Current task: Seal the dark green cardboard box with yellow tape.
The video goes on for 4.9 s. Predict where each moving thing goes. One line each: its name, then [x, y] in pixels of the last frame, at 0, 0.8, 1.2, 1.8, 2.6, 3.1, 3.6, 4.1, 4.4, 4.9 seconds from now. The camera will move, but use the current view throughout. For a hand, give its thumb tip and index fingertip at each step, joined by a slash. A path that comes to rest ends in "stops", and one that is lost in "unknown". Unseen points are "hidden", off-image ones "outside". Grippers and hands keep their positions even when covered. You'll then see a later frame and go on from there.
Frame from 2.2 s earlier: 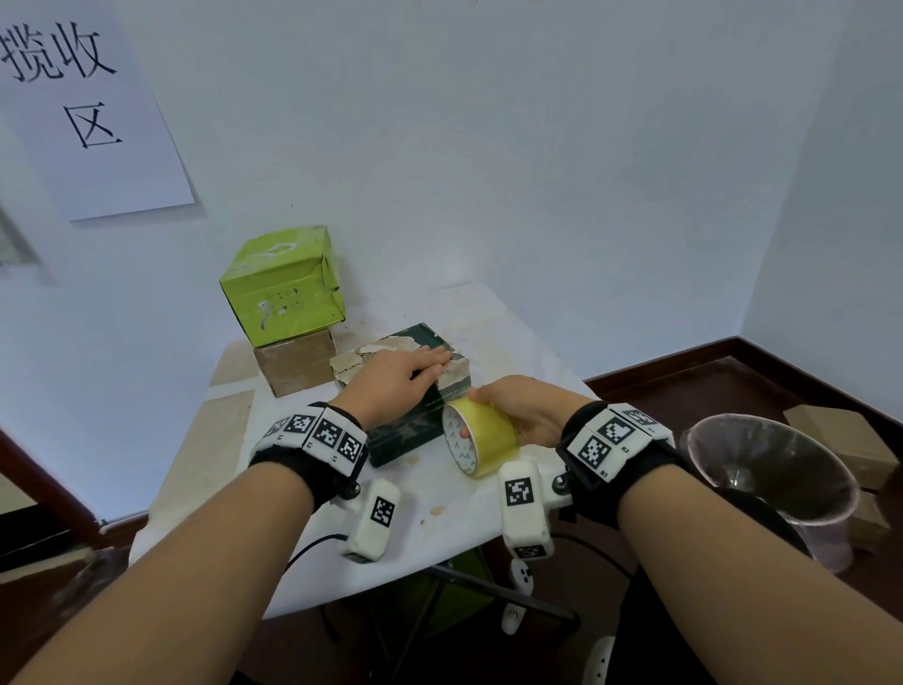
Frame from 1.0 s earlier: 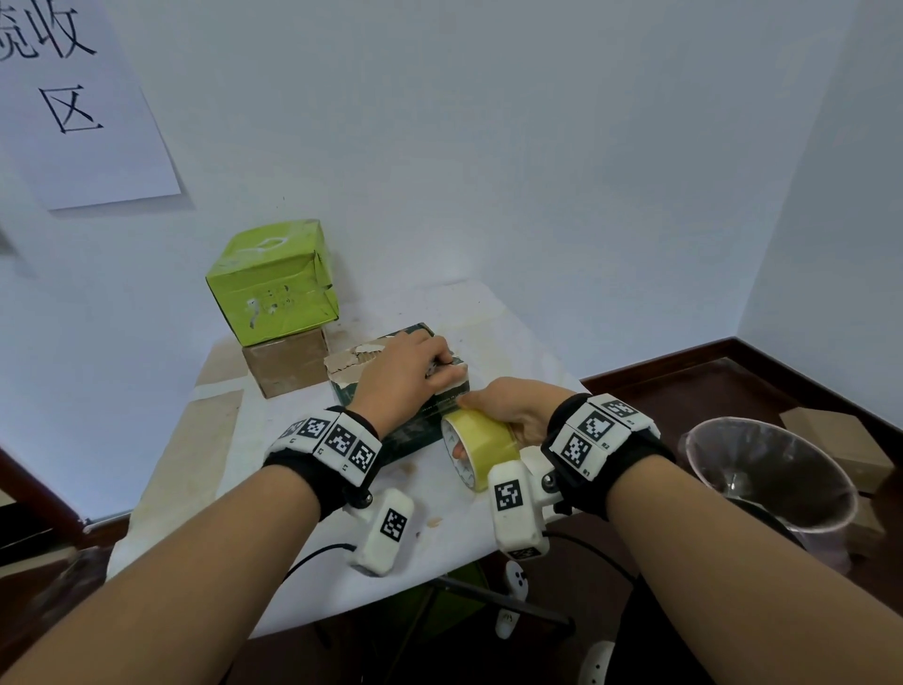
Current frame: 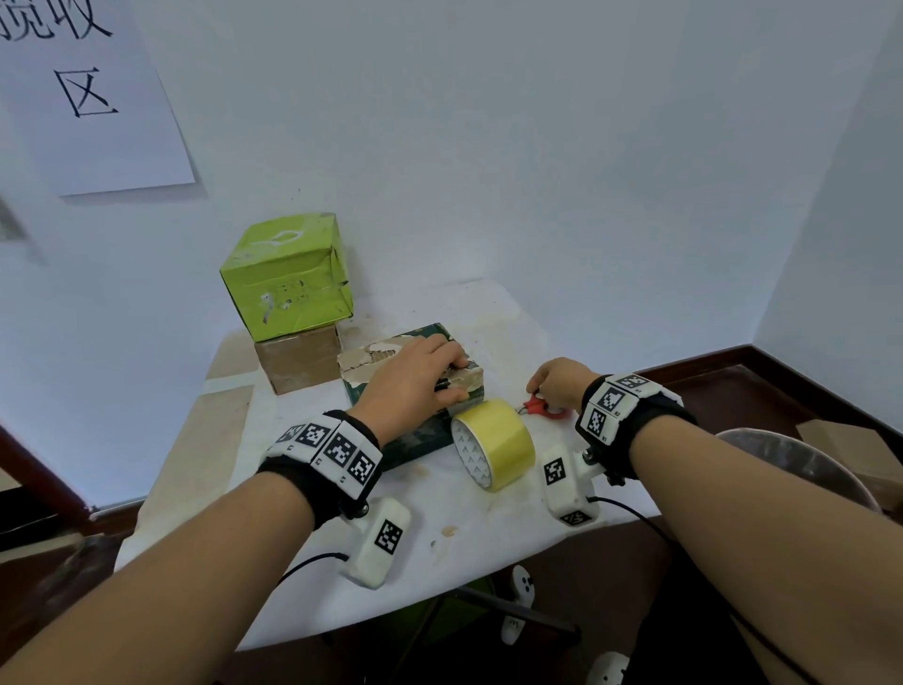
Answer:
dark green cardboard box: [412, 391] [404, 388] [404, 383] [411, 372] [414, 370] [417, 370] [418, 368] [418, 368] [419, 370] [426, 371]
roll of yellow tape: [492, 443] [492, 443] [492, 443] [492, 443] [407, 462] [410, 458] [415, 456] [406, 468] [407, 469] [415, 465]
red-handled scissors: [533, 407] [538, 372] [496, 323] [448, 324] [452, 333] [453, 331] [453, 331] [452, 330] [450, 328] [470, 375]
left hand: [467, 389]/[463, 364] [450, 396]/[448, 372] [434, 396]/[447, 368] [388, 353]/[401, 346] [427, 402]/[436, 415] [433, 400]/[428, 420] [438, 399]/[420, 424] [431, 415]/[424, 418] [432, 412]/[436, 421] [439, 418]/[431, 426]
right hand: [536, 395]/[529, 394] [543, 394]/[543, 383] [496, 336]/[497, 331] [444, 337]/[447, 331] [450, 349]/[451, 343] [448, 348]/[453, 346] [448, 349]/[455, 345] [451, 345]/[456, 343] [447, 344]/[449, 343] [462, 385]/[465, 385]

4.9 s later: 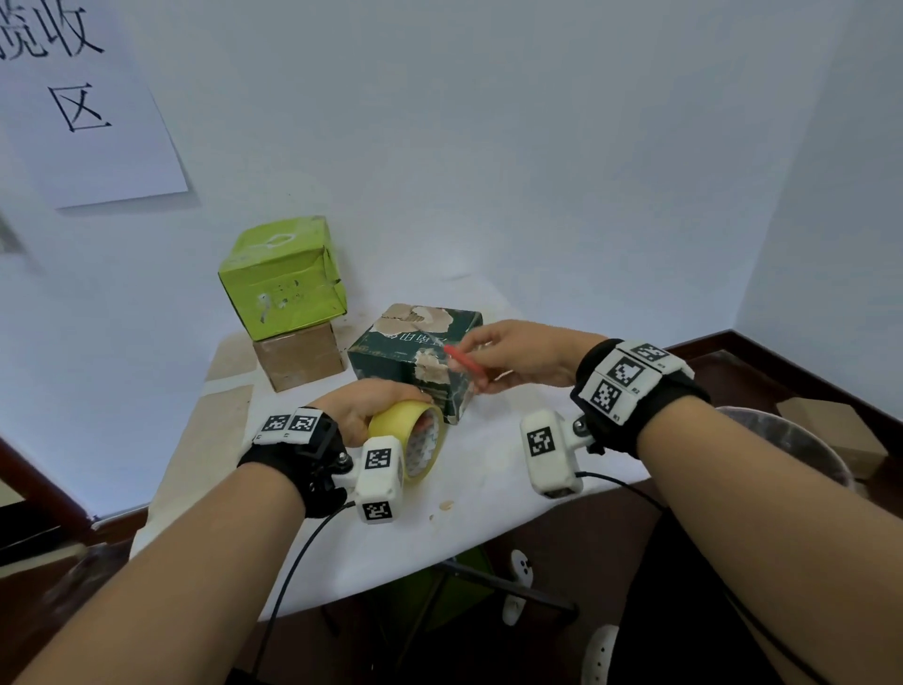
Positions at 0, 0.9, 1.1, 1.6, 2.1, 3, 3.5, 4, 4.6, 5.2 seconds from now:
roll of yellow tape: [411, 439] [406, 441] [406, 440] [405, 439] [405, 438] [352, 419] [342, 421] [342, 424] [344, 422] [347, 412]
red-handled scissors: [459, 356] [457, 392] [463, 390] [448, 394] [448, 392] [524, 406] [510, 402] stops
left hand: [432, 402]/[425, 411] [427, 400]/[424, 413] [429, 401]/[423, 415] [428, 400]/[423, 414] [430, 402]/[423, 414] [382, 386]/[383, 391] [375, 390]/[376, 394] [373, 390]/[375, 396] [373, 389]/[376, 394] [381, 370]/[379, 372]
right hand: [452, 367]/[454, 368] [457, 404]/[468, 409] [469, 400]/[472, 409] [443, 407]/[457, 409] [446, 406]/[458, 409] [527, 406]/[546, 396] [428, 338]/[434, 317] [416, 390]/[419, 338] [420, 379]/[419, 334] [414, 375]/[418, 328]

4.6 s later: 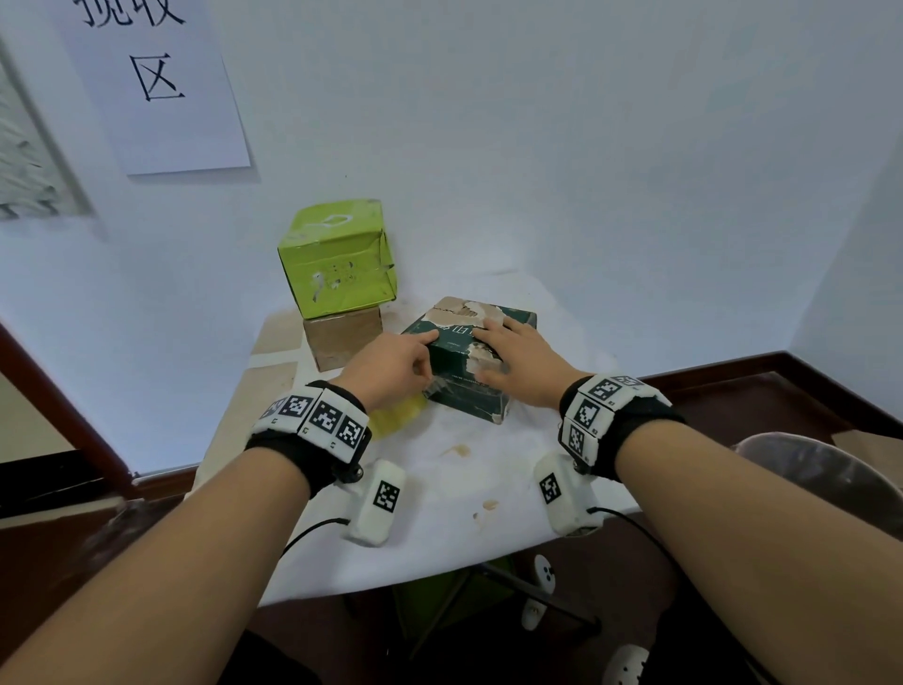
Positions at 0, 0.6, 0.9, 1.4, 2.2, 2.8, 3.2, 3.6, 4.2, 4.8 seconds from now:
roll of yellow tape: [397, 410] [403, 400] [429, 325] [550, 324] [525, 382] [523, 396] [523, 402] [515, 384] [517, 384] [511, 392]
left hand: [424, 379]/[426, 384] [435, 360]/[434, 362] [434, 266]/[448, 265] [498, 267]/[504, 237] [458, 367]/[456, 355] [455, 352]/[455, 356] [456, 347]/[457, 349] [504, 318]/[489, 335] [491, 331]/[484, 334] [492, 337]/[484, 339]
right hand: [471, 373]/[472, 327] [468, 369]/[473, 320] [472, 261]/[463, 269] [560, 267]/[548, 275] [517, 326]/[511, 338] [517, 341]/[510, 353] [515, 348]/[510, 360] [501, 322]/[499, 336] [494, 315]/[499, 330] [504, 317]/[506, 327]

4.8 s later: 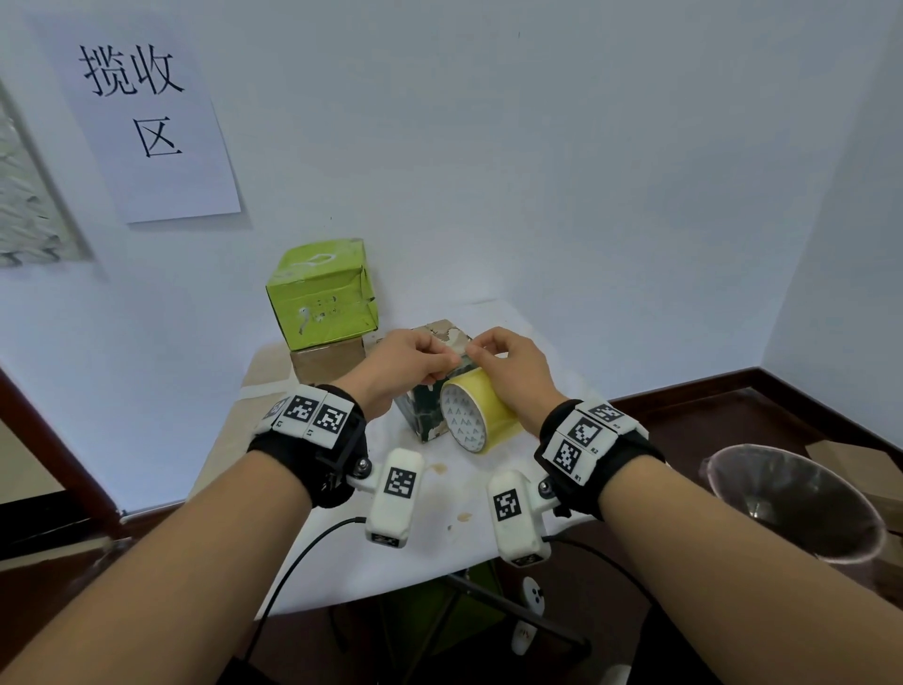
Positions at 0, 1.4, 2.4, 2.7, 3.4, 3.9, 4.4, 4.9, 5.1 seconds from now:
roll of yellow tape: [478, 410] [452, 412] [444, 409] [447, 408] [449, 412] stops
left hand: [459, 360]/[453, 362] [407, 337]/[401, 347] [405, 342]/[398, 353] [405, 340]/[400, 350] [409, 346]/[401, 355] [406, 348]/[403, 349] [399, 355]/[418, 359] [405, 351]/[426, 346] [404, 359]/[429, 357]
right hand: [470, 342]/[471, 351] [436, 362]/[450, 379] [435, 365]/[452, 373] [436, 361]/[455, 369] [438, 370]/[459, 377] [441, 371]/[461, 382] [440, 371]/[461, 378] [436, 362]/[461, 384] [447, 357]/[467, 395]

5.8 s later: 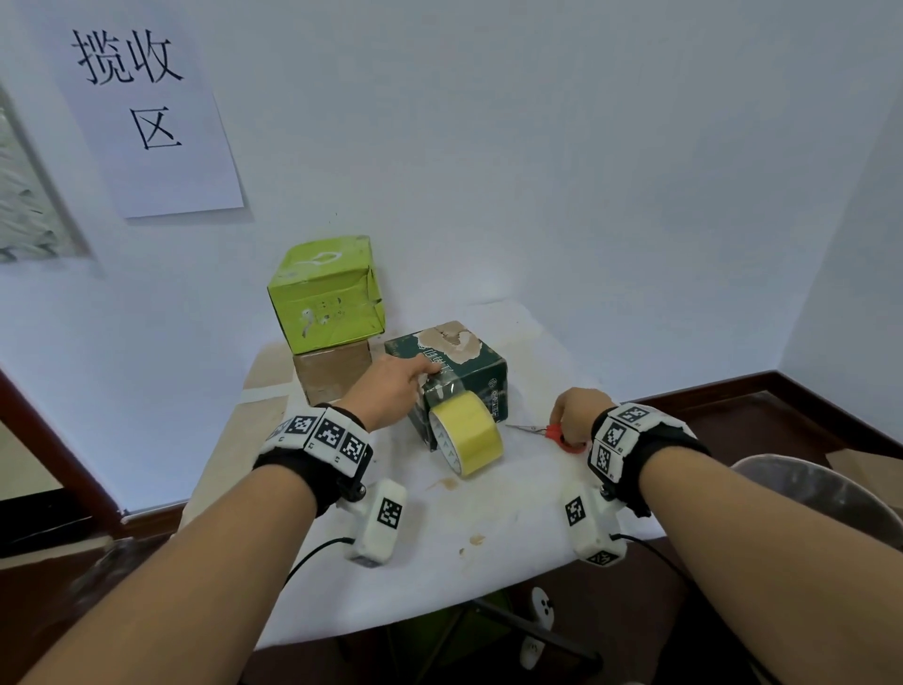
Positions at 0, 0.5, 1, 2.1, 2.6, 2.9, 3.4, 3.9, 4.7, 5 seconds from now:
dark green cardboard box: [449, 379] [468, 388] stops
roll of yellow tape: [466, 432] [466, 432] [466, 432] [436, 444] [436, 448] [434, 448] [436, 478] stops
red-handled scissors: [550, 432] [528, 327] [451, 343] [464, 349] [463, 349] [463, 350] [465, 349] [464, 345] [497, 405] [479, 405]
left hand: [410, 372]/[438, 365] [419, 375]/[448, 372] [390, 386]/[433, 382] [425, 401]/[431, 408] [442, 401]/[436, 411] [443, 395]/[436, 408] [441, 424]/[446, 424] stops
right hand: [559, 433]/[557, 426] [531, 348]/[522, 335] [458, 363]/[450, 343] [464, 363]/[462, 360] [464, 365]/[470, 363] [465, 366]/[471, 364] [464, 362]/[470, 361] [464, 361]/[463, 362] [489, 425]/[516, 414] [472, 424]/[494, 421]

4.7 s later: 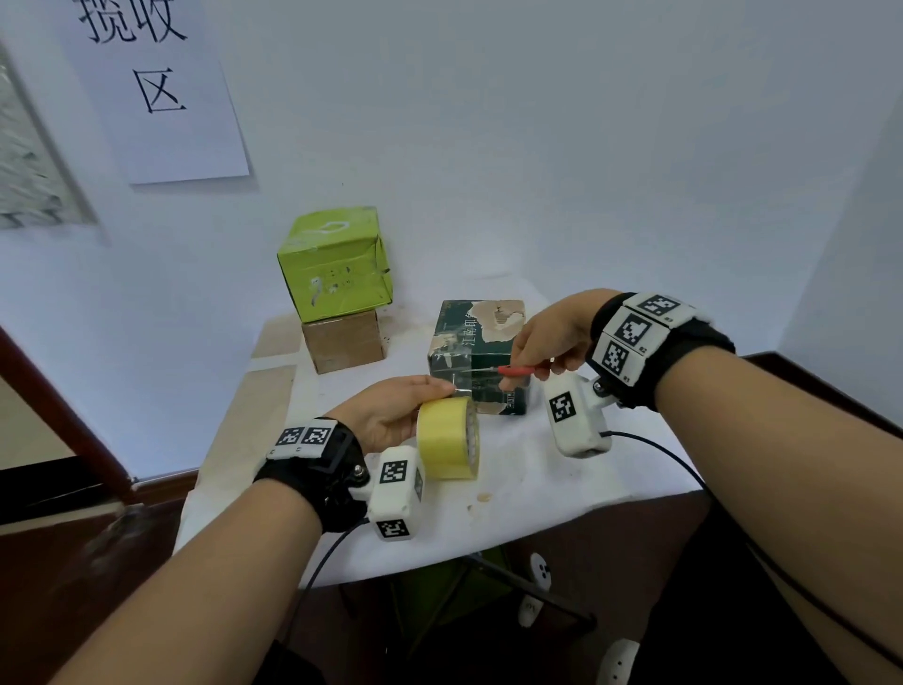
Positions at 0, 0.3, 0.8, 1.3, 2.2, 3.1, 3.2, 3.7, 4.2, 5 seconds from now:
roll of yellow tape: [447, 438] [445, 437] [445, 437] [446, 435] [322, 394] [329, 397] [329, 397] [329, 397] [329, 397] hidden
red-handled scissors: [506, 370] [489, 369] [481, 370] [477, 372] [491, 307] [544, 387] [549, 386] hidden hidden hidden
left hand: [453, 389]/[457, 390] [451, 390]/[455, 392] [452, 391]/[457, 394] [455, 389]/[463, 395] [339, 354]/[344, 361] [417, 344]/[446, 339] [410, 349]/[445, 346] [395, 359]/[442, 350] [394, 366]/[447, 354] [434, 362]/[445, 354]
right hand: [498, 388]/[524, 379] [482, 388]/[503, 386] [476, 389]/[500, 384] [477, 394]/[486, 387] [479, 326]/[485, 332] [551, 372]/[554, 383] [553, 340]/[540, 346] [448, 333]/[443, 343] [440, 350]/[441, 330] [449, 363]/[442, 334]

